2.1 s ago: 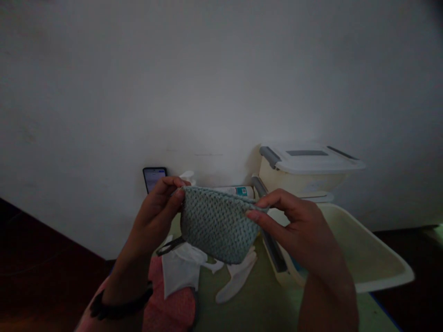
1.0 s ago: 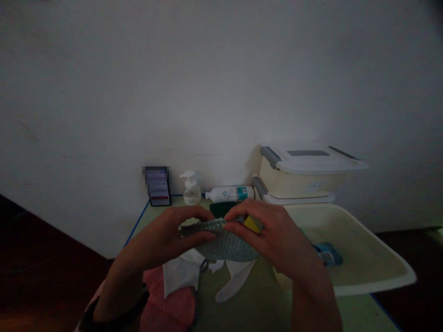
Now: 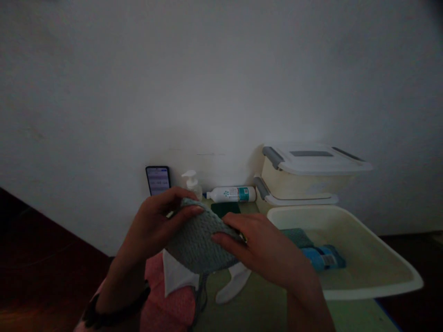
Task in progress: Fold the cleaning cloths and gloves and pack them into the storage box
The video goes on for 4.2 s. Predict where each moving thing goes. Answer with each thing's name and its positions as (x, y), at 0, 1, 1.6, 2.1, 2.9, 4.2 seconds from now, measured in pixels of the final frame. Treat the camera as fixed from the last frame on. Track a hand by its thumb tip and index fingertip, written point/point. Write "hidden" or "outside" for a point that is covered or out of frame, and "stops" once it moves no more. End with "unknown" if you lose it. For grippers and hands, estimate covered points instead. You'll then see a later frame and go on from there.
green cleaning cloth with checkered trim: (201, 240) (219, 237) (219, 236) (222, 240) (222, 242) (224, 243)
left hand: (198, 208)/(196, 204) (210, 220)/(212, 216) (208, 222)/(212, 214) (213, 220)/(220, 210) (217, 223)/(222, 212) (219, 225)/(222, 221)
right hand: (214, 236)/(226, 241) (229, 226)/(228, 216) (238, 219)/(237, 222) (233, 222)/(235, 224) (230, 222)/(231, 225) (232, 225)/(230, 225)

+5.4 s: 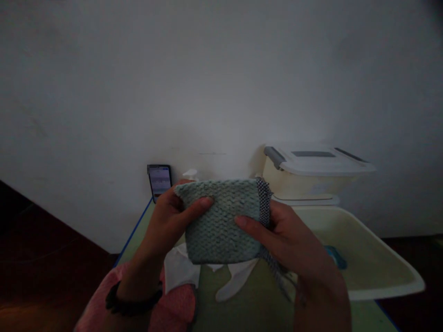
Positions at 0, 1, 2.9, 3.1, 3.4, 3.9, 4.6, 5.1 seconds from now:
green cleaning cloth with checkered trim: (224, 221) (215, 208) (209, 222) (210, 222) (214, 208) (217, 209) (223, 217) (224, 221)
right hand: (239, 219)/(230, 213) (234, 205)/(229, 202) (247, 207)/(236, 202) (255, 196)/(242, 209) (237, 201)/(239, 198) (230, 204)/(236, 201) (231, 223)/(229, 209) (231, 228)/(225, 219)

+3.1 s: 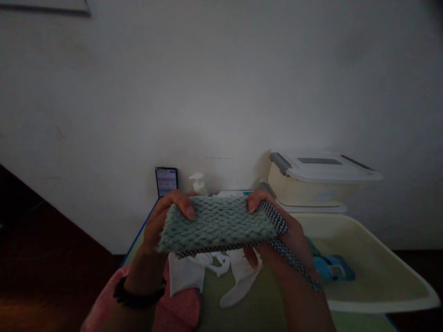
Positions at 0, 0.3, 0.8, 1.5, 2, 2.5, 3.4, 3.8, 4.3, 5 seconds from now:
green cleaning cloth with checkered trim: (220, 224) (223, 210) (225, 212) (231, 220) (232, 224) (229, 237) (222, 239) (225, 228) (225, 219) (228, 208)
left hand: (181, 208)/(186, 218) (203, 209)/(192, 201) (219, 213)/(217, 209) (225, 223)/(228, 215) (223, 227)/(226, 222) (223, 226)/(227, 222) (215, 225)/(217, 217) (216, 229)/(214, 215) (217, 223)/(207, 206) (211, 218)/(217, 214)
right hand: (263, 200)/(250, 212) (245, 204)/(247, 202) (238, 207)/(243, 205) (238, 226)/(236, 212) (239, 230)/(233, 222) (240, 228)/(235, 223) (240, 219)/(237, 215) (233, 228)/(234, 210) (229, 241)/(231, 201) (246, 207)/(239, 201)

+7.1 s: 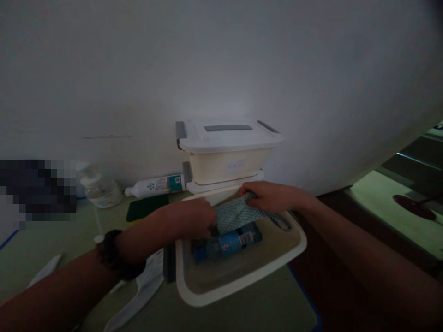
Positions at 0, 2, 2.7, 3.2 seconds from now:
green cleaning cloth with checkered trim: (237, 213) (236, 209) (239, 233) (146, 268)
right hand: (251, 203)/(240, 202) (244, 209)/(228, 206) (235, 231)/(226, 220) (172, 207)/(177, 196)

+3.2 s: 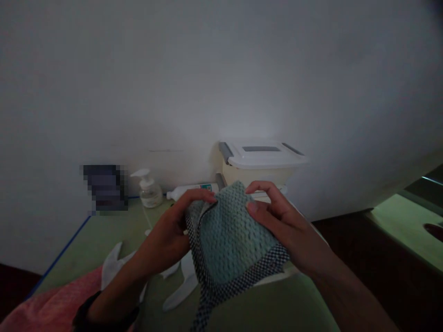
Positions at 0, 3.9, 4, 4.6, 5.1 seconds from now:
green cleaning cloth with checkered trim: (232, 243) (143, 230) (146, 218) (158, 214) (154, 203)
left hand: (213, 229)/(212, 206) (67, 177)/(64, 164) (68, 176)/(54, 157) (69, 198)/(76, 186) (91, 196)/(91, 178)
right hand: (250, 204)/(246, 198) (216, 178)/(232, 154) (205, 181)/(225, 155) (219, 184)/(222, 175) (205, 198)/(206, 181)

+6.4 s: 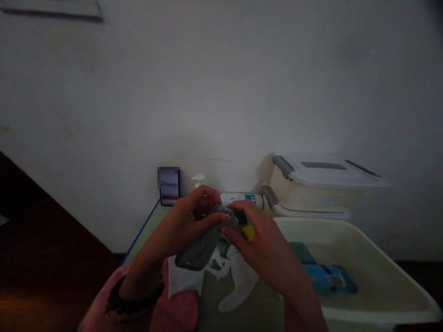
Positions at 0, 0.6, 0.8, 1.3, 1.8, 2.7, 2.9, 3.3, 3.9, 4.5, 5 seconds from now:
green cleaning cloth with checkered trim: (208, 237) (229, 238) (233, 236) (242, 242) (232, 249) (216, 235) (241, 233) (239, 220) (229, 219) (224, 214) (226, 252)
left hand: (226, 214)/(218, 205) (220, 225)/(220, 218) (217, 224)/(210, 216) (219, 232)/(214, 228) (211, 228)/(212, 227) (202, 192)/(194, 184) (213, 212)/(212, 181) (221, 207)/(219, 201) (210, 208)/(208, 190) (204, 200)/(204, 186) (222, 230)/(222, 215)
right hand: (226, 228)/(227, 210) (238, 222)/(243, 215) (255, 221)/(257, 216) (271, 221)/(276, 209) (262, 228)/(277, 237) (242, 226)/(237, 209) (257, 201)/(256, 201) (271, 195)/(276, 177) (250, 212)/(243, 192) (252, 211)/(248, 197) (223, 219)/(231, 215)

